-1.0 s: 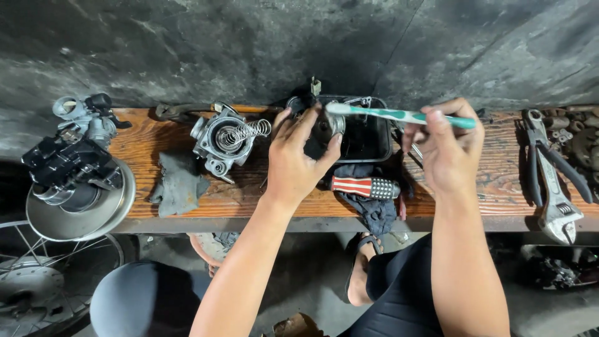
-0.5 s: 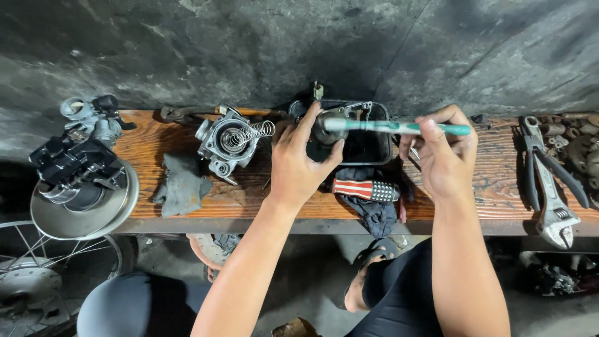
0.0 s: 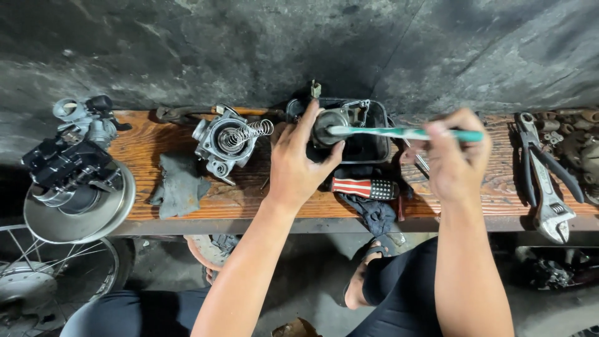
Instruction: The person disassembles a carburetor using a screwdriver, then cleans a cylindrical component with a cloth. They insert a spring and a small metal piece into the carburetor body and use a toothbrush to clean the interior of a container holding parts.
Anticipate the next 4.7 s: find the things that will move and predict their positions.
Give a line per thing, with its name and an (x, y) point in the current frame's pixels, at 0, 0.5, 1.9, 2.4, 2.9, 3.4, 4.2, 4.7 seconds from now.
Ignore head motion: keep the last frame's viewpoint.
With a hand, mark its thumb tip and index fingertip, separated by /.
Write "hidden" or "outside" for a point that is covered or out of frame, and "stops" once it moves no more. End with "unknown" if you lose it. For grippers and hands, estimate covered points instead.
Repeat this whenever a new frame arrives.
green and white toothbrush: (404, 133) (396, 139) (377, 139) (394, 117) (397, 132) (379, 125) (372, 127) (385, 134)
round metal carburetor cap: (330, 127) (329, 128) (318, 121) (317, 123) (312, 123) (313, 128) (310, 124) (309, 122)
left hand: (340, 142)/(317, 102) (335, 140)/(322, 112) (328, 138)/(293, 93) (325, 136)/(295, 95) (320, 131)/(308, 101) (316, 133)/(296, 96) (328, 137)/(300, 97) (325, 137)/(304, 102)
right hand: (433, 123)/(435, 131) (396, 127)/(401, 141) (406, 129)/(406, 134) (430, 115)/(424, 121) (419, 114)/(418, 134) (413, 124)/(410, 129) (403, 130)/(402, 132) (417, 127)/(423, 136)

